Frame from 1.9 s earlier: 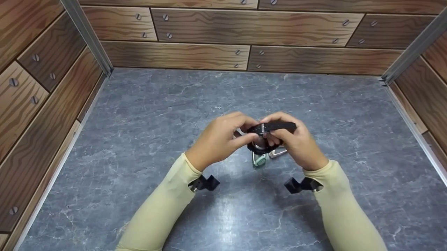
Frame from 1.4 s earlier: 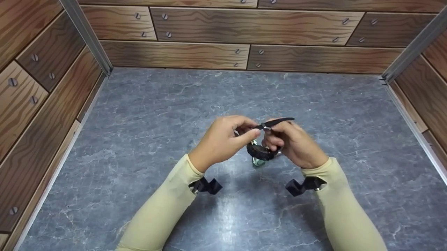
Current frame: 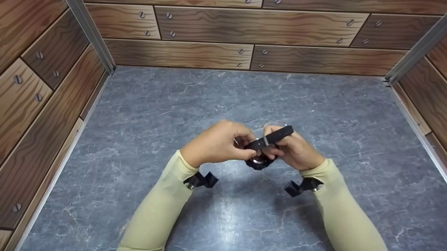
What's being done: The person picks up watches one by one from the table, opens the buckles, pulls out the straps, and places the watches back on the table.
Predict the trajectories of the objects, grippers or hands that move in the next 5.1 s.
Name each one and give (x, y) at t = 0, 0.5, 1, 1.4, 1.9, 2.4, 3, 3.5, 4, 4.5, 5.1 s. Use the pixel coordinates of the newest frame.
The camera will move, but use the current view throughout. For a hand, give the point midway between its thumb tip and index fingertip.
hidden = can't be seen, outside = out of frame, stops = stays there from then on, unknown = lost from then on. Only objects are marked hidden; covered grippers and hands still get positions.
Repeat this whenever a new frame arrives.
black wristwatch: (261, 154) (255, 147) (254, 152) (255, 159) (255, 164) (253, 162) (252, 158) (253, 160) (251, 151) (258, 150) (255, 149)
left hand: (261, 154) (264, 137) (266, 143) (268, 148) (271, 154) (268, 153) (263, 150) (264, 151) (256, 142) (264, 141) (264, 140)
right hand: (276, 147) (270, 134) (266, 142) (272, 151) (274, 162) (274, 158) (273, 152) (273, 156) (278, 146) (276, 144) (270, 141)

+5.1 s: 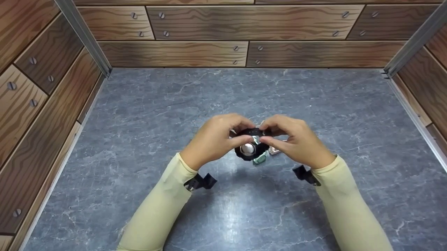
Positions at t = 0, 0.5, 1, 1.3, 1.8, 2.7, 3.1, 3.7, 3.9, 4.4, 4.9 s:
black wristwatch: (250, 147) (248, 138) (253, 140) (253, 141) (250, 148) (234, 145) (231, 140) (226, 137) stops
left hand: (259, 137) (251, 130) (247, 122) (250, 125) (248, 135) (231, 133) (226, 131) (223, 126) (222, 120) (237, 107) (242, 113)
right hand: (265, 139) (271, 133) (272, 128) (271, 127) (267, 129) (271, 129) (271, 130) (271, 131) (272, 131) (275, 128) (276, 127)

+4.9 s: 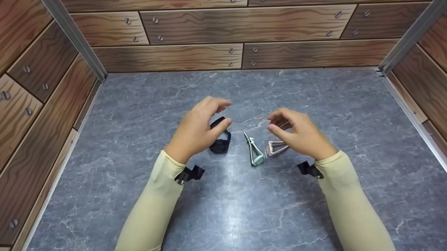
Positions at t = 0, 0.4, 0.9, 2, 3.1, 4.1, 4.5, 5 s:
left hand: (238, 116) (236, 119) (238, 124) (242, 131) (237, 129) stops
right hand: (273, 128) (274, 127) (274, 129) (274, 132) (272, 135) (269, 140) (267, 144) (265, 151)

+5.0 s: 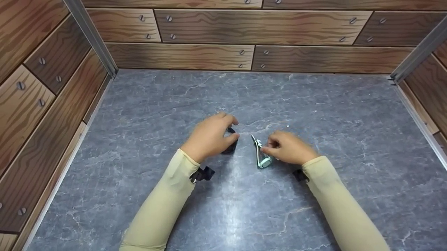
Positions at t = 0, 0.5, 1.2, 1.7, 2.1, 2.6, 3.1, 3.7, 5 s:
mint green wristwatch: (261, 154) (263, 151) (269, 139) (270, 142) (269, 144) (269, 141) (264, 129) (264, 130) (262, 137)
left hand: (244, 133) (245, 132) (268, 143) (276, 150) (276, 151) (275, 146) (268, 136) (268, 137) (275, 143)
right hand: (272, 154) (273, 154) (280, 143) (282, 146) (280, 148) (277, 139) (272, 129) (271, 131) (271, 134)

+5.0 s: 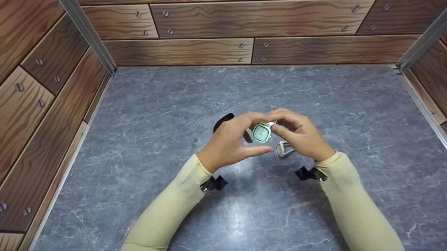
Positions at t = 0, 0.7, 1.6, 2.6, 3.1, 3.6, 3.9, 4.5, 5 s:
left hand: (275, 138) (271, 134) (267, 129) (263, 136) (265, 139) (268, 137) (271, 135) (271, 138) (268, 134)
right hand: (271, 128) (273, 129) (275, 129) (272, 140) (269, 139) (266, 140) (269, 136) stops

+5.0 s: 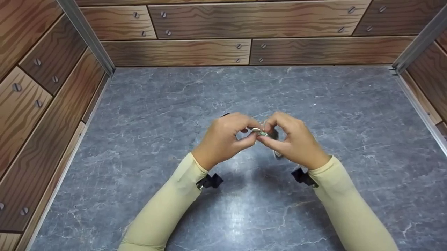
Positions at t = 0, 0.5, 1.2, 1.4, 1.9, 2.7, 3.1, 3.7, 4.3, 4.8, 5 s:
mint green wristwatch: (259, 132) (261, 130) (258, 123) (257, 122) (259, 129) stops
right hand: (267, 138) (269, 138) (268, 131) (268, 130) (269, 139) (264, 135) (271, 129) stops

